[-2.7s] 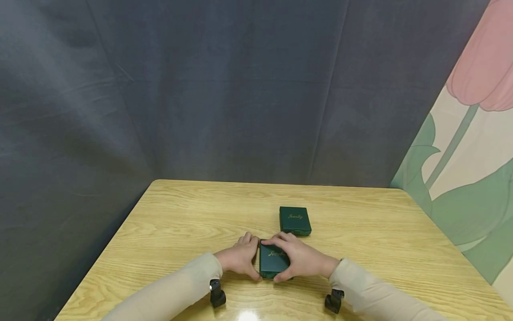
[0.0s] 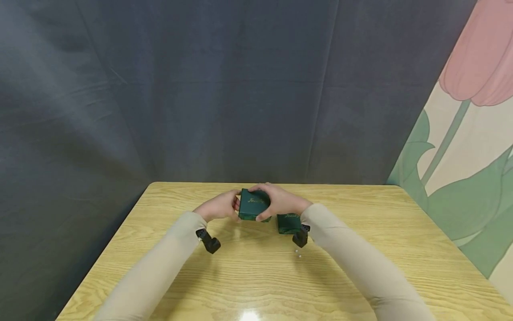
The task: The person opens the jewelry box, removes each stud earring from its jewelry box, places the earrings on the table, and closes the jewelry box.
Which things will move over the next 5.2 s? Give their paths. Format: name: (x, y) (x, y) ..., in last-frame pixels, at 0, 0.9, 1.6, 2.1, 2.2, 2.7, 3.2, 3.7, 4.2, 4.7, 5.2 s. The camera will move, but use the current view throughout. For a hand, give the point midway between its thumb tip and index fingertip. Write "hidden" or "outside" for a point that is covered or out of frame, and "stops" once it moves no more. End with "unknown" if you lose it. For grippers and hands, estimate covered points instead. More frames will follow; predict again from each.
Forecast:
green jewelry box lid: (255, 202) (251, 214) stops
green jewelry box base: (254, 218) (252, 229) stops
green jewelry box lid: (289, 222) (289, 222) (289, 222) (289, 222) (289, 222) (289, 222) (289, 222) (295, 218) (293, 210) (283, 200) (272, 220)
green jewelry box base: (289, 232) (289, 232) (289, 232) (289, 232) (289, 232) (289, 232) (289, 232) (294, 234) (292, 226) (282, 218) (271, 239)
left hand: (248, 208) (246, 222) (246, 223) (244, 220) (242, 214) (268, 190) (295, 214) (293, 221) (292, 212) (280, 202) (269, 222)
right hand: (257, 205) (255, 216) (255, 217) (257, 210) (260, 203) (293, 188) (301, 213) (301, 218) (300, 210) (290, 203) (280, 221)

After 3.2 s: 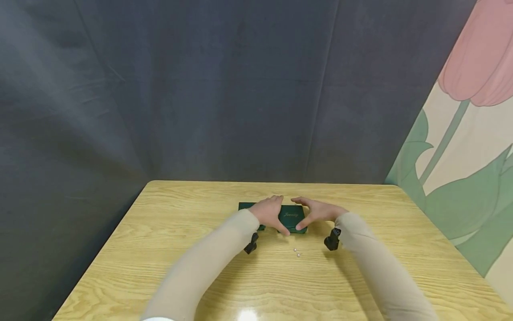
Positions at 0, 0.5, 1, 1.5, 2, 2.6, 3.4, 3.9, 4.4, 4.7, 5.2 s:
green jewelry box lid: (292, 217) (292, 219) (290, 211) (280, 201) (269, 221) (268, 246) stops
green jewelry box base: (293, 232) (291, 234) (289, 226) (279, 220) (268, 241) (265, 266) stops
left hand: (293, 214) (291, 220) (289, 212) (278, 202) (267, 222) (267, 248) (264, 249) (261, 255) stops
right hand: (299, 212) (299, 218) (297, 210) (288, 203) (277, 221) (274, 246) (275, 248) (275, 249) (275, 249) (273, 249) (264, 255)

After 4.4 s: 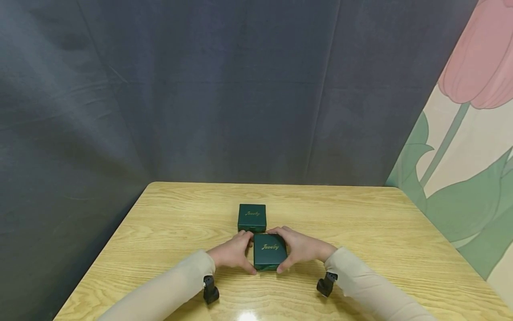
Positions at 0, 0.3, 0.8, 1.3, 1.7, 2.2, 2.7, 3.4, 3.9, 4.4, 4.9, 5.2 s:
green jewelry box lid: (270, 250) (270, 250) (270, 250) (269, 250) (269, 251) (269, 251) (269, 251) (271, 240) (293, 199) (310, 210) (313, 220) (313, 221)
right hand: (277, 250) (274, 250) (266, 256) (264, 259) (263, 259) (263, 260) (264, 260) (268, 245) (290, 205) (308, 210) (310, 220) (310, 222)

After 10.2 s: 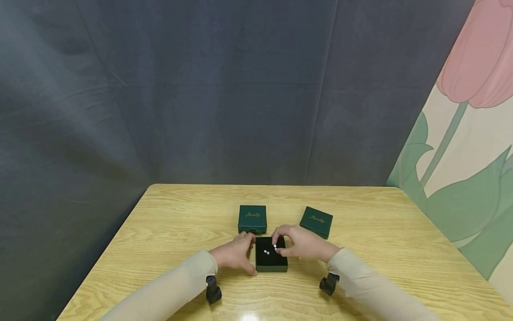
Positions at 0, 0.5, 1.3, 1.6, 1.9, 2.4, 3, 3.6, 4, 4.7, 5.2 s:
pearl stud earring: (276, 247) (291, 235) (292, 248) stops
right hand: (280, 248) (295, 236) (298, 249) (297, 250) (296, 251) (296, 252) (295, 253) (296, 244) (289, 226) (275, 239) (271, 251)

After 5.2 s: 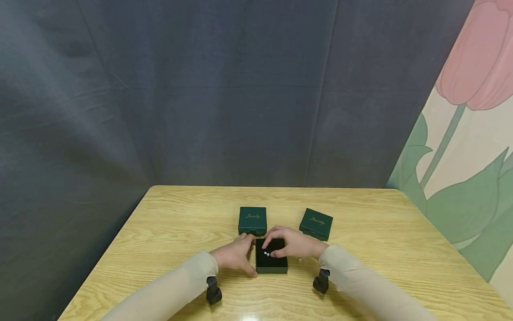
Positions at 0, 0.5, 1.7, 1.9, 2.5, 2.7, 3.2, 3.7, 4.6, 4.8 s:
pearl stud earring: (267, 254) (267, 254) (267, 254) (267, 254) (267, 254) (267, 254) (267, 254) (271, 241) (292, 242) (291, 245)
right hand: (271, 252) (270, 254) (270, 255) (270, 255) (270, 256) (271, 255) (271, 255) (276, 243) (297, 243) (297, 247)

